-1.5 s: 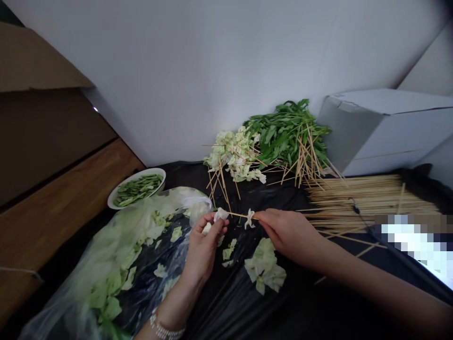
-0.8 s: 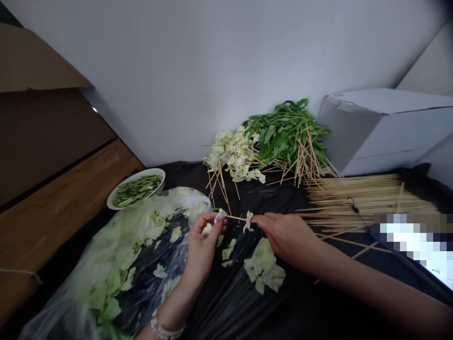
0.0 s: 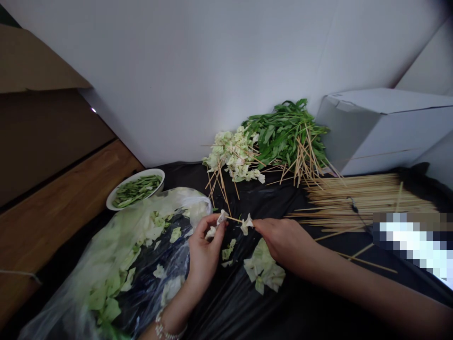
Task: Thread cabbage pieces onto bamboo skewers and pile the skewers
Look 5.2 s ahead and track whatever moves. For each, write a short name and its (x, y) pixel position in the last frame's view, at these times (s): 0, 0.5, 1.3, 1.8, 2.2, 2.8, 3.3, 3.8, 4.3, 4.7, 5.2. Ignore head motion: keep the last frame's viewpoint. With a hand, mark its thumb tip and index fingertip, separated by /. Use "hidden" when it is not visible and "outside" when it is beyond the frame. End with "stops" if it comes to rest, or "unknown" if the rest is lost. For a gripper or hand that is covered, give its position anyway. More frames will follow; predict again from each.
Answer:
bamboo skewer: (239, 221) (239, 222) (241, 223) (243, 223) (248, 211) (247, 216) (246, 216) (247, 218) stops
small white cabbage piece: (246, 224) (247, 225) (248, 224) (247, 224) (254, 211) (252, 217) (251, 217) (252, 218) (251, 222) stops
folded white cabbage piece: (222, 217) (226, 220) (232, 222) (238, 224) (243, 214) (241, 219) (241, 220) (241, 220) (240, 220) (240, 223) (240, 217)
pale cabbage piece: (210, 232) (215, 235) (221, 238) (224, 242) (225, 235) (226, 226) (218, 214) (222, 215) (225, 217) (228, 219) (233, 219)
left hand: (226, 223)/(223, 218) (229, 227)/(228, 220) (235, 232)/(236, 224) (239, 234)/(240, 225) (227, 227)/(233, 217) (234, 228)/(233, 218) (223, 220)/(217, 210) (224, 221)/(219, 211) (229, 223)/(224, 211) (232, 226)/(229, 213) (233, 229)/(228, 211)
right hand: (265, 235)/(254, 233) (265, 235)/(255, 235) (266, 233)/(254, 233) (262, 231)/(253, 234) (267, 217)/(259, 218) (263, 221)/(258, 225) (265, 220)/(258, 224) (265, 222)/(260, 227) (265, 226)/(260, 229) stops

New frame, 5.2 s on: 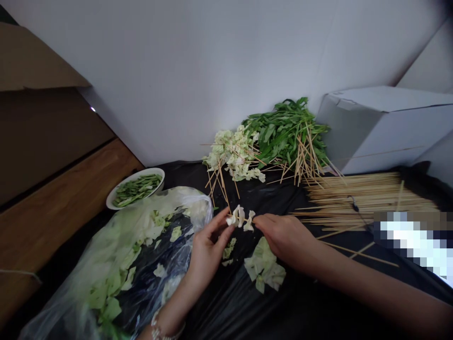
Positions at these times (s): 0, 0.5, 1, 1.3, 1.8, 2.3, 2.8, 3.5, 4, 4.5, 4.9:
bamboo skewer: (246, 220) (250, 210) (252, 207) (252, 207) (251, 209) (251, 209) (248, 214) (248, 220) stops
small white cabbage piece: (249, 221) (254, 211) (255, 209) (256, 209) (254, 210) (255, 210) (253, 216) (252, 222) stops
folded white cabbage piece: (240, 216) (245, 205) (246, 203) (247, 203) (246, 205) (246, 206) (244, 212) (243, 219) stops
pale cabbage piece: (233, 218) (237, 208) (238, 205) (239, 204) (238, 205) (238, 206) (236, 212) (236, 220) stops
pale cabbage piece: (251, 266) (251, 266) (251, 263) (246, 247) (232, 220) (226, 220) (225, 219) (224, 215) stops
left hand: (233, 229)/(228, 210) (225, 250)/(230, 251) (263, 273)/(255, 259) (245, 243)/(242, 244) (233, 226)/(231, 217) (228, 224)/(222, 221) (227, 223)/(224, 218) (224, 222)/(221, 208) (226, 220)/(223, 218) (224, 221)/(218, 217) (224, 221)/(219, 216)
right hand: (266, 228)/(257, 229) (269, 217)/(259, 218) (269, 213)/(262, 215) (269, 213)/(260, 215) (269, 215)/(260, 216) (268, 215)/(259, 216) (263, 218)/(256, 221) (262, 223)/(261, 231) (262, 224)/(263, 232) (261, 225)/(260, 231) (262, 226)/(259, 231)

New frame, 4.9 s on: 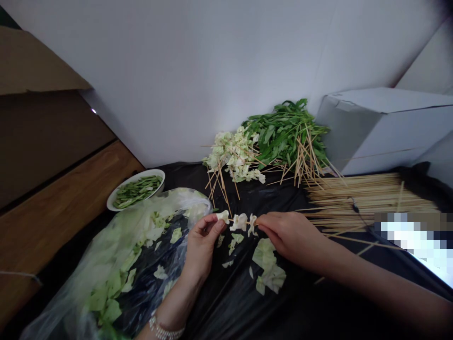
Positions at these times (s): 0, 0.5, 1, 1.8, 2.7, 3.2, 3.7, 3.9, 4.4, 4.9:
bamboo skewer: (248, 223) (247, 223) (247, 224) (251, 208) (251, 208) (251, 210) (251, 208) (249, 210) (245, 219) (245, 220)
small white cabbage piece: (252, 225) (251, 225) (251, 225) (255, 210) (255, 211) (254, 213) (255, 211) (254, 212) (249, 221) (250, 220)
folded white cabbage piece: (243, 222) (243, 222) (241, 222) (246, 206) (245, 206) (245, 207) (245, 205) (243, 207) (239, 217) (240, 218)
pale cabbage piece: (236, 223) (235, 223) (236, 222) (241, 205) (240, 205) (240, 207) (239, 204) (238, 206) (234, 216) (235, 217)
pale cabbage piece: (223, 217) (224, 217) (231, 220) (236, 202) (235, 203) (235, 205) (234, 201) (233, 202) (230, 214) (231, 214)
large light green cabbage piece: (264, 254) (264, 254) (264, 254) (264, 254) (239, 226) (238, 227) (230, 224) (225, 216) (218, 213) (222, 214)
left hand: (224, 222)/(219, 217) (226, 223)/(219, 219) (230, 225)/(225, 221) (249, 242)/(249, 240) (232, 226)/(231, 230) (238, 230)/(234, 217) (233, 227)/(223, 220) (226, 223)/(214, 216) (222, 222)/(211, 215) (222, 222)/(216, 212)
right hand: (263, 227)/(260, 232) (263, 228)/(261, 235) (261, 230)/(259, 237) (265, 214)/(259, 219) (264, 214)/(260, 220) (264, 215)/(259, 220) (264, 214)/(259, 219) (264, 215)/(259, 222) (258, 223)/(254, 229) (259, 223)/(255, 231)

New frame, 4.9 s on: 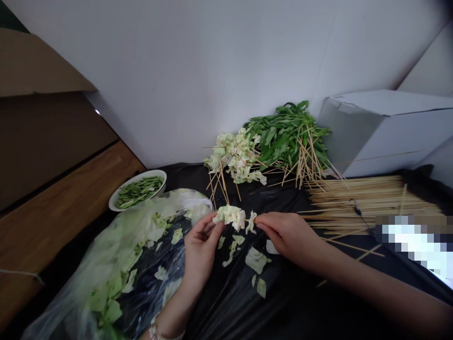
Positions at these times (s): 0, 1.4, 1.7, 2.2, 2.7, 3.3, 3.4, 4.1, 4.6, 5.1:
bamboo skewer: (247, 221) (248, 209) (304, 143) (311, 123) (244, 145) (244, 155) (244, 155) hidden hidden hidden
bamboo skewer: hidden hidden hidden hidden hidden hidden hidden hidden (331, 202) (275, 190)
small white cabbage piece: (251, 222) (229, 209) (289, 124) (302, 102) hidden hidden hidden hidden hidden hidden
folded white cabbage piece: (241, 219) (219, 206) hidden hidden hidden hidden hidden hidden hidden hidden
pale cabbage piece: (236, 218) (215, 206) hidden hidden hidden hidden hidden hidden hidden hidden
pale cabbage piece: (232, 215) (210, 204) hidden hidden hidden hidden hidden hidden hidden hidden
large light green cabbage piece: (224, 215) (203, 206) (274, 104) (296, 89) (235, 130) hidden hidden hidden hidden hidden
flat whitish cabbage piece: (272, 247) (272, 247) (272, 247) (272, 247) (272, 247) (279, 247) (277, 245) (261, 254) (259, 253) (248, 241)
left hand: (224, 223)/(218, 213) (205, 214)/(194, 199) (245, 245)/(253, 241) (248, 253)/(262, 248) (243, 251)/(256, 243) (244, 246)/(255, 240) (245, 246)/(255, 240) (249, 252)/(256, 246) (247, 249)/(252, 244) (245, 241)/(247, 239)
right hand: (261, 225)/(256, 233) (272, 213)/(267, 220) (312, 163)/(303, 164) (310, 141)/(305, 145) (239, 141)/(239, 142) (286, 251)/(281, 242) (282, 251)/(279, 243) (287, 234)/(280, 233) (316, 205)/(316, 211) (287, 195)/(282, 202)

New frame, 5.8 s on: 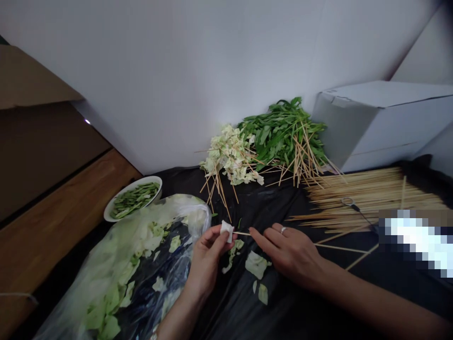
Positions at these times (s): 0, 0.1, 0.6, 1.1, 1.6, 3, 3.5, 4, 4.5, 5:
bamboo skewer: (248, 234) (248, 232) (251, 229) (251, 231) (252, 234) (256, 241) (259, 243) (260, 225) (260, 224) (257, 233)
flat whitish cabbage piece: (226, 230) (228, 231) (233, 228) (231, 227) (238, 229) (242, 235) (250, 241) (258, 219) (258, 219) (251, 229)
light green cabbage piece: (256, 264) (256, 264) (256, 264) (256, 264) (256, 264) (256, 264) (256, 264) (256, 264) (250, 244) (226, 224)
left hand: (230, 232)/(230, 229) (230, 233)/(231, 229) (232, 233)/(234, 227) (229, 234)/(229, 224) (231, 232)/(234, 227) (237, 241)/(236, 231) (248, 249)/(246, 239) (250, 250)/(248, 243) (247, 249)/(244, 250) (226, 230)/(220, 227)
right hand: (269, 241)/(251, 232) (271, 239)/(251, 230) (273, 240)/(255, 228) (275, 238)/(255, 228) (275, 240)/(255, 231) (275, 248)/(259, 243) (271, 253)/(260, 258) (270, 232)/(263, 233) (270, 231)/(262, 230) (268, 240)/(261, 242)

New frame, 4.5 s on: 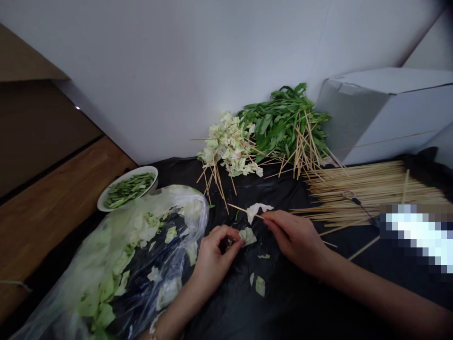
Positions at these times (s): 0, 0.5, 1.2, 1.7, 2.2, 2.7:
bamboo skewer: (258, 216) (254, 225) (253, 226) (251, 230) (253, 224) (251, 232)
flat whitish cabbage piece: (256, 211) (248, 221) (248, 222) (248, 222) (251, 216) (244, 227)
light green cabbage piece: (246, 236) (222, 215) (219, 214) (234, 221) (238, 217) (235, 229)
left hand: (243, 240)/(241, 242) (223, 221)/(217, 218) (222, 224)/(213, 221) (234, 231)/(227, 227) (218, 221)/(213, 213) (158, 202)/(158, 198)
right hand: (268, 223)/(260, 222) (266, 232)/(258, 234) (267, 235)/(254, 229) (266, 237)/(253, 232) (267, 232)/(255, 228) (269, 238)/(258, 236)

